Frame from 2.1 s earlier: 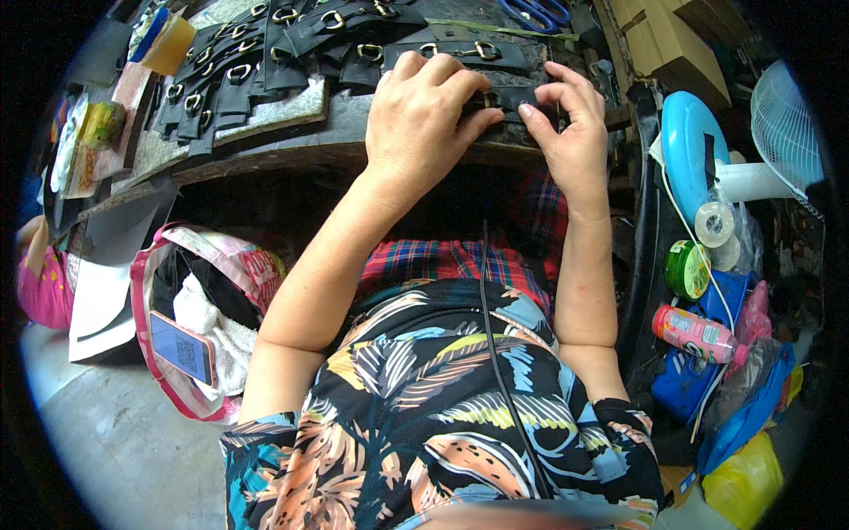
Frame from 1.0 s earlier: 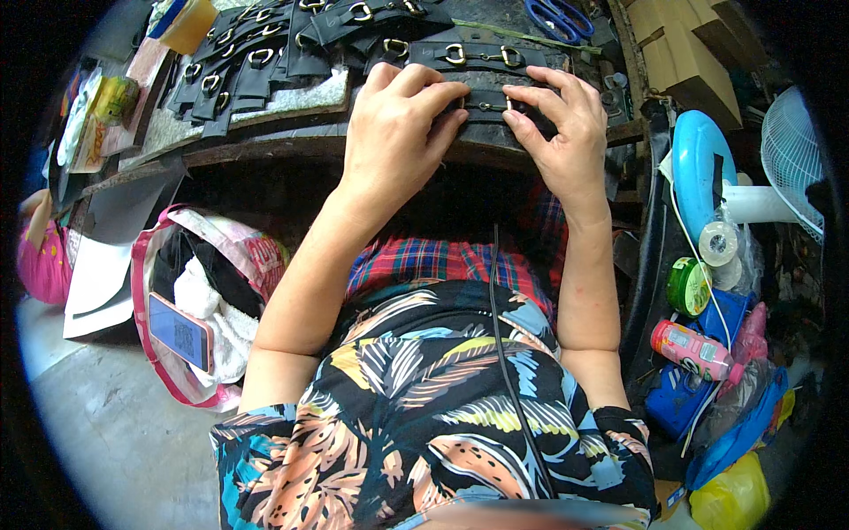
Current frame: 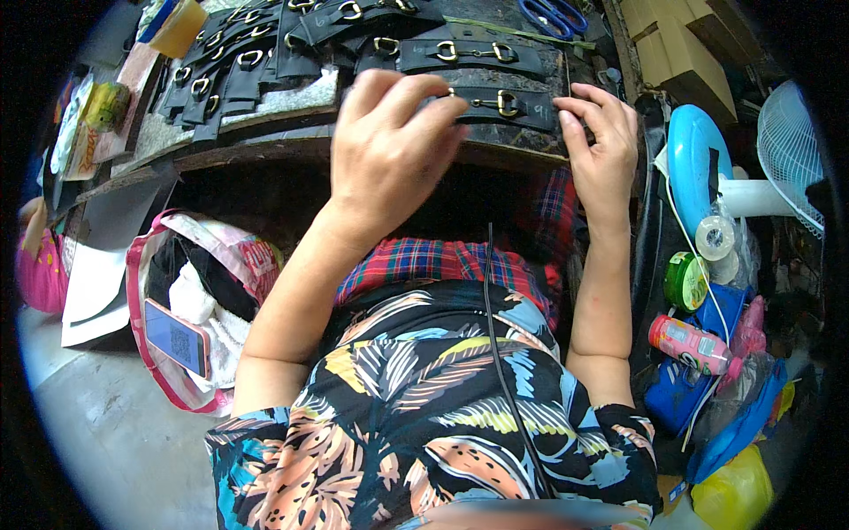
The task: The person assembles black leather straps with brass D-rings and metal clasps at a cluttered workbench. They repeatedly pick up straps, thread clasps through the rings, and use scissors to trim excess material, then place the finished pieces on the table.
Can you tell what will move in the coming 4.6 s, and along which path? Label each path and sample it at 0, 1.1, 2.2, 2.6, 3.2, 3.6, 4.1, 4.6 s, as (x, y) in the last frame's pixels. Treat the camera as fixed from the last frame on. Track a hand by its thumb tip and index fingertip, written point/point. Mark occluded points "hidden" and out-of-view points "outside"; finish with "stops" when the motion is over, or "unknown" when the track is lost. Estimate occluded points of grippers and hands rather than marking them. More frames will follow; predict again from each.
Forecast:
left hand: (459, 131)/(464, 102) (503, 121)/(505, 86) (505, 118)/(508, 85) (503, 121)/(511, 82) (500, 118)/(512, 81) (496, 121)/(512, 108) (501, 119)/(512, 96) (411, 106)/(424, 86)
right hand: (560, 113)/(559, 100) (540, 117)/(534, 104) (539, 104)/(540, 99) (520, 109)/(531, 97) (521, 103)/(535, 100) (541, 101)/(544, 100) (542, 107)/(547, 101) (537, 110)/(545, 99)

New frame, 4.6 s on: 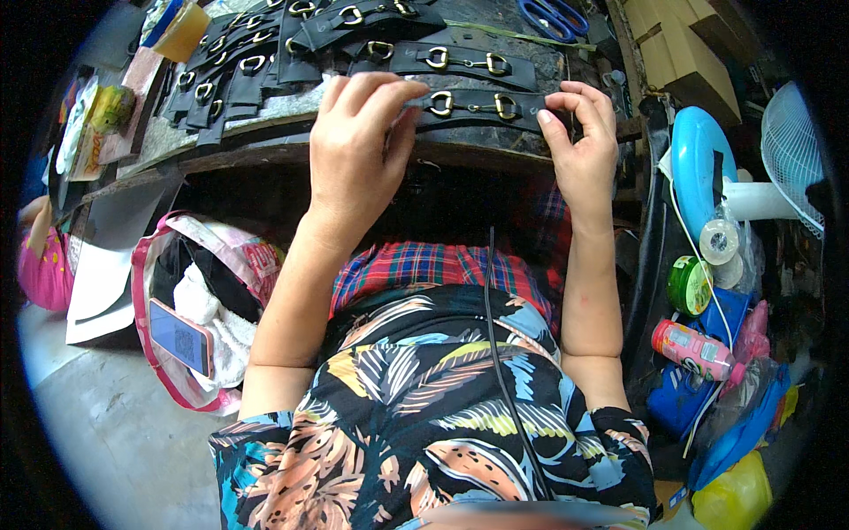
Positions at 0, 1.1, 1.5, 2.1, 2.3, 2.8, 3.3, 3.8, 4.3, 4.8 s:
left hand: (411, 110)/(424, 91) (425, 124)/(423, 83) (428, 120)/(427, 90) (500, 119)/(495, 96) (499, 117)/(500, 92) (420, 122)/(425, 99) (416, 125)/(410, 96) (411, 126)/(411, 98) (410, 124)/(400, 85) (413, 120)/(401, 86)

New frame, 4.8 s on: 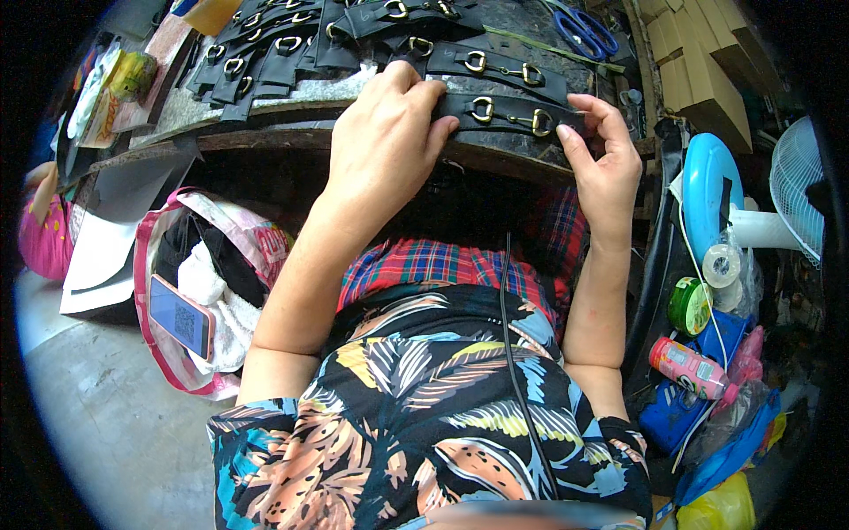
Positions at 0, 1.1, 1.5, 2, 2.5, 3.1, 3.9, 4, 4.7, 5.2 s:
black leather strap with brass horsebit buckle: (511, 117) (537, 127) (521, 123) (521, 126) (523, 124) (526, 127) (526, 133) (526, 132) (520, 122) (518, 124)
left hand: (445, 120)/(436, 84) (489, 124)/(487, 106) (422, 104)/(424, 80) (457, 132)/(456, 104) (459, 132)/(458, 102) (460, 136)/(454, 110) (442, 142)/(443, 117) (441, 141)/(443, 115) (468, 142)/(488, 117) (462, 137)/(462, 103)
right hand: (566, 126)/(571, 103) (561, 135)/(570, 112) (570, 119)/(572, 101) (491, 130)/(485, 110) (487, 127)/(490, 112) (486, 126)/(493, 115) (489, 133)/(493, 121) (496, 129)/(498, 117) (593, 132)/(598, 115) (572, 134)/(588, 127)

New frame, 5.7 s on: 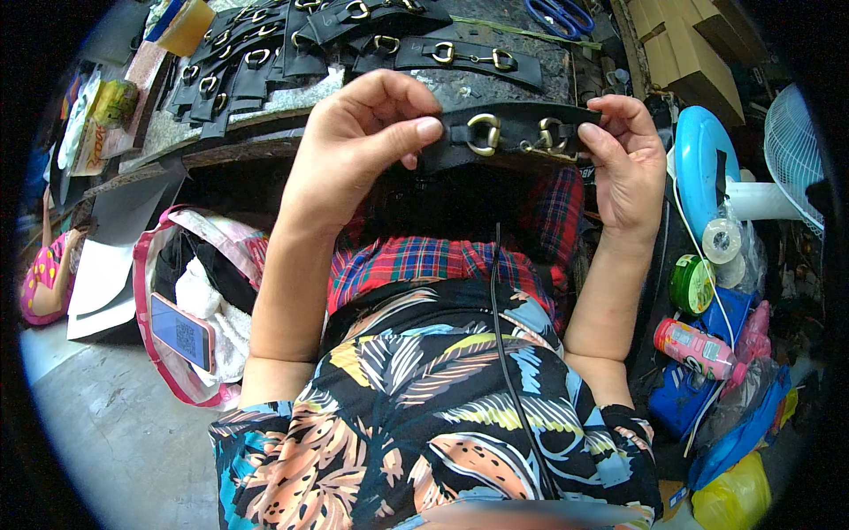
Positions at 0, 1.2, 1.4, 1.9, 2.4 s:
black leather strap with brass horsebit buckle: (515, 134) (480, 111) stops
left hand: (437, 127)/(432, 105) (416, 100)/(418, 75) (416, 99)/(417, 76) (464, 116)/(465, 100) (433, 125)/(425, 97)
right hand: (576, 126)/(586, 102) (539, 112)/(542, 85) (537, 111)/(543, 85) (502, 111)/(503, 100) (536, 113)/(548, 101)

